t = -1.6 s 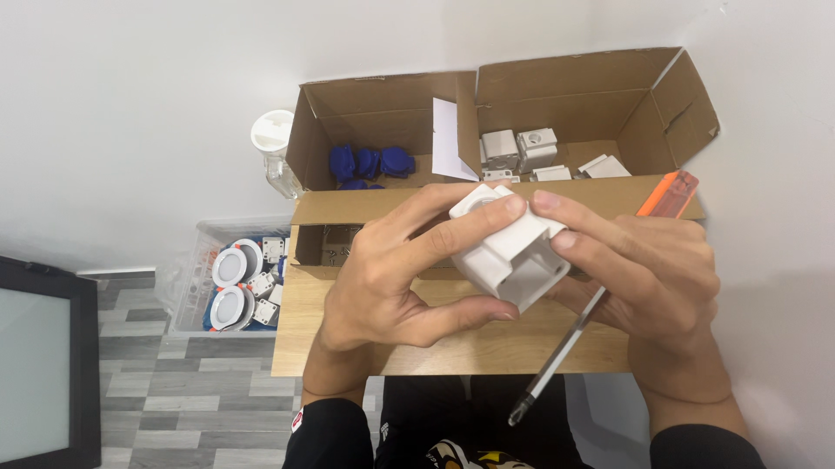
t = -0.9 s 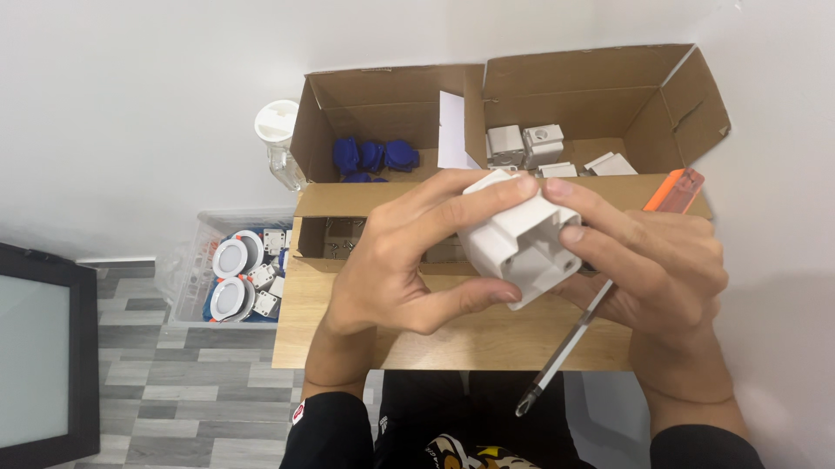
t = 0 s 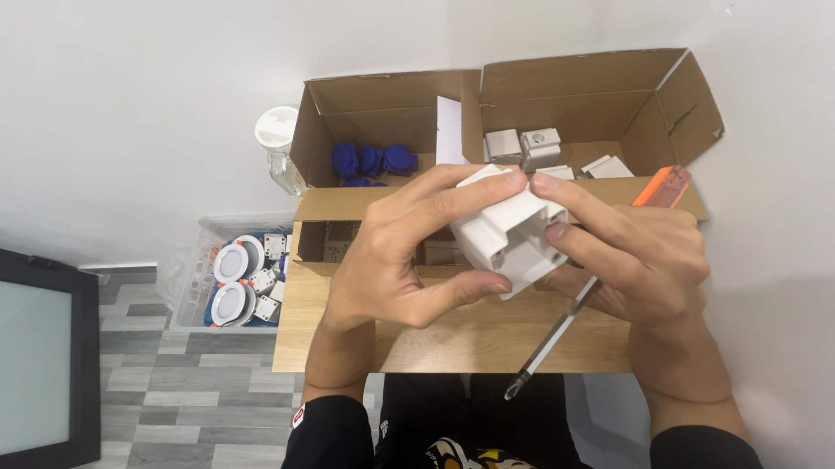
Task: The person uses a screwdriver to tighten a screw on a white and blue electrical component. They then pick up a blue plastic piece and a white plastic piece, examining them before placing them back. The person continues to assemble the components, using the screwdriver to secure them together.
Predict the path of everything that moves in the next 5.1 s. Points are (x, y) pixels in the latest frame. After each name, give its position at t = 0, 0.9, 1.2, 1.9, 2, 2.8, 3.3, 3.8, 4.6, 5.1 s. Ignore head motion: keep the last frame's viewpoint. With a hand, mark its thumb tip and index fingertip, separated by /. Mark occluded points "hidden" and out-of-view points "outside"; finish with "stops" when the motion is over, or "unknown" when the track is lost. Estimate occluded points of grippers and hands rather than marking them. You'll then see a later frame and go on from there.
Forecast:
white plastic socket housing: (509, 232) (510, 243) (510, 242) (500, 196) (501, 200) (518, 221) (533, 232) (535, 231) (523, 144) (574, 141)
orange-handled screwdriver: (594, 283) (605, 290) (604, 290) (640, 281) (645, 281) (655, 291) (644, 302) (643, 300) (681, 210) (715, 221)
left hand: (512, 286)/(510, 184) (509, 295)/(514, 189) (510, 290)/(515, 187) (523, 255)/(478, 155) (521, 249)/(487, 163) (518, 249)/(481, 193) (515, 244)/(493, 235) (501, 245)/(484, 247) (534, 168)/(518, 129) (492, 186)/(473, 150)
right hand: (535, 259)/(563, 228) (554, 260)/(571, 241) (547, 267)/(570, 235) (565, 236)/(599, 229) (573, 237)/(591, 228) (562, 253)/(598, 220) (566, 267)/(608, 248) (571, 260)/(604, 244) (590, 171)/(651, 165) (659, 152)/(667, 147)

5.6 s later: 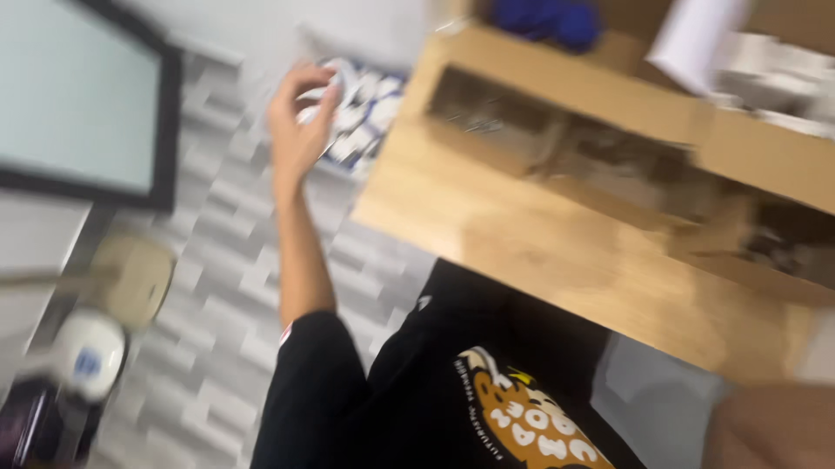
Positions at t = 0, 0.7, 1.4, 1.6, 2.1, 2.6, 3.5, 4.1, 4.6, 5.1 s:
orange-handled screwdriver: (778, 280) (654, 279) (666, 277) (666, 275) (658, 279) (685, 299) stops
white socket with blue lid: hidden (343, 149) (349, 150) (343, 149) (277, 228) (492, 317) (547, 279) (552, 275) stops
left hand: (335, 88)/(333, 82) (387, 178)/(372, 160) (377, 177)/(370, 161) (349, 148)/(336, 141) (299, 242)/(271, 205) (505, 335)/(520, 296) (556, 289)/(566, 280) (564, 302)/(562, 285) (555, 291)/(549, 278) (547, 283)/(552, 285)

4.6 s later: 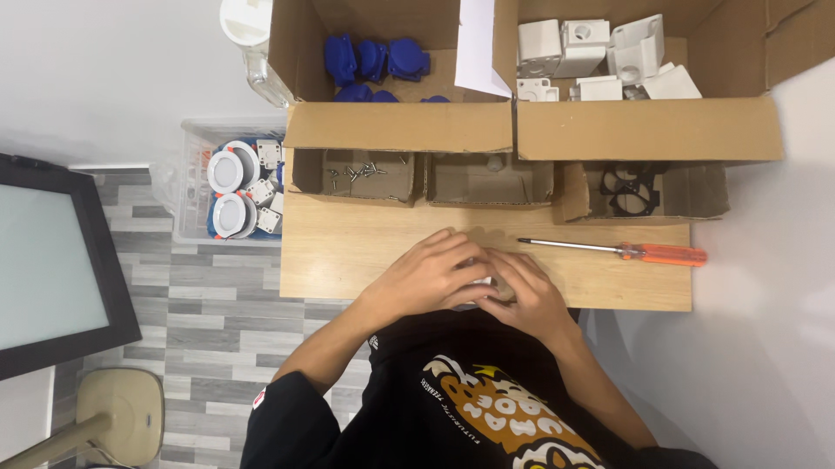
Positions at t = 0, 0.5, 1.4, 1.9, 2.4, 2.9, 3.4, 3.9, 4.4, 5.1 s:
orange-handled screwdriver: (616, 249) (616, 249) (616, 249) (616, 249) (616, 249) (616, 249) (616, 249) (616, 249) (614, 248) (608, 280)
white socket with blue lid: (479, 280) (475, 283) (466, 268) (462, 267) (460, 264) (459, 263) (459, 265) (466, 266) (465, 274) (441, 236)
small round white cap: hidden hidden (472, 267) (403, 229) (399, 281) (406, 226) (450, 195) hidden hidden hidden
left hand: (494, 291)/(485, 279) (482, 288)/(487, 288) (468, 274)/(474, 265) (391, 234)/(386, 205) (391, 245)/(407, 245) (405, 234)/(420, 212) (464, 201)/(463, 189) (473, 201)/(472, 178) (470, 293)/(494, 288) (464, 270)/(446, 225)
right hand: (473, 291)/(483, 255) (471, 290)/(480, 253) (468, 291)/(479, 249) (468, 291)/(478, 249) (465, 289)/(478, 247) (464, 285)/(476, 246) (465, 286)/(476, 247) (467, 300)/(487, 254) (658, 268)/(645, 241) (661, 299)/(669, 285)

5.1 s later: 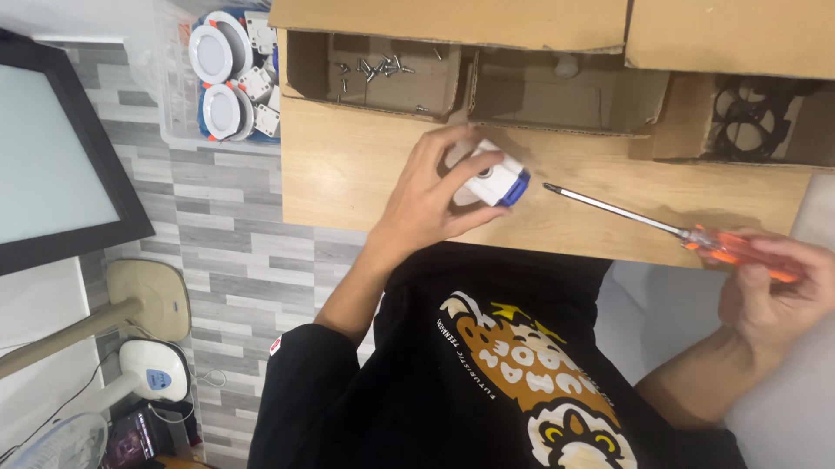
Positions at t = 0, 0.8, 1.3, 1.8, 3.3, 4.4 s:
orange-handled screwdriver: (681, 233) (648, 232) (640, 233) (638, 234) (635, 236) (642, 232)
right hand: (751, 266)/(763, 248) (723, 243)/(723, 232) (695, 243)/(702, 232) (709, 237)/(687, 227) (693, 233)/(687, 231) (701, 264)/(700, 229)

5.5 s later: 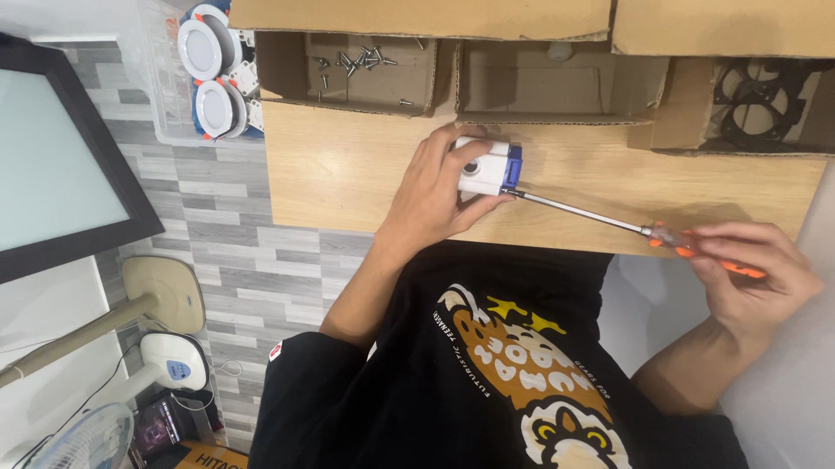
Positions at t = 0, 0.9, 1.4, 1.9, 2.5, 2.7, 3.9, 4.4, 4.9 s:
orange-handled screwdriver: (645, 231) (646, 226) (644, 228) (644, 225) (652, 227) (651, 223) (703, 225) (736, 212) (691, 218)
white socket with blue lid: (488, 167) (489, 168) (489, 168) (489, 168) (488, 169) (487, 169) (483, 175) (484, 175) (487, 185)
small metal screw: (505, 190) (505, 191) (506, 192) (507, 192) (507, 197) (507, 194) hidden (382, 70) (382, 70)
left hand: (511, 198)/(485, 144) (505, 194)/(485, 146) (505, 193)/(486, 145) (505, 192)/(485, 147) (502, 197)/(483, 146) (498, 203)/(481, 166) (460, 151)/(452, 153) (489, 211)/(463, 173) (507, 210)/(494, 168)
right hand: (693, 253)/(705, 238) (691, 247)/(706, 235) (711, 227)/(698, 227) (703, 255)/(712, 213) (692, 250)/(722, 248) (694, 249)/(725, 249) (750, 258)/(781, 271) (777, 257)/(816, 253) (767, 246)/(788, 235)

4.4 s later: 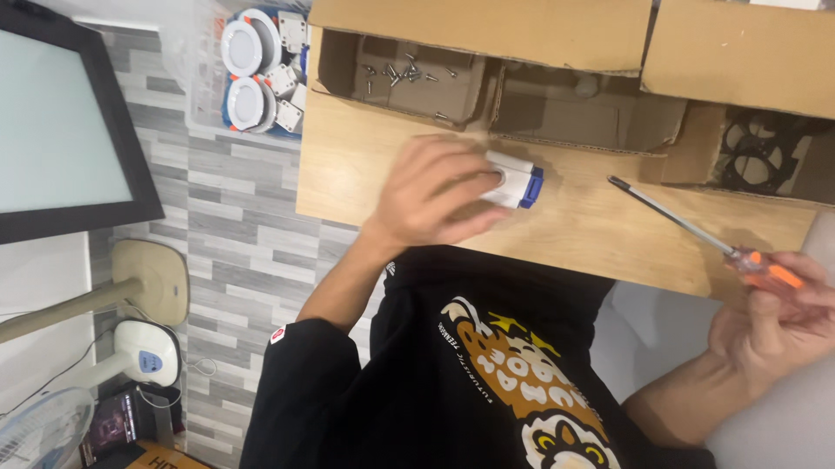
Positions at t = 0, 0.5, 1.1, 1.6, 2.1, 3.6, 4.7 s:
orange-handled screwdriver: (728, 251) (687, 252) (663, 259) (652, 257) (643, 257) (649, 263) (662, 265)
white socket with blue lid: (511, 181) (509, 195) (506, 198) (505, 196) (504, 195) (491, 193) (491, 193)
left hand: (510, 215)/(492, 178) (523, 222)/(518, 180) (524, 225)/(516, 196) (517, 219)/(529, 188) (519, 222)/(532, 188) (543, 298)/(576, 306) (498, 267)/(466, 246)
right hand: (763, 295)/(798, 296) (756, 282)/(774, 276) (744, 288)/(753, 276) (733, 277)/(730, 263) (675, 283)/(704, 283) (679, 283)/(706, 295) (694, 290)/(725, 305)

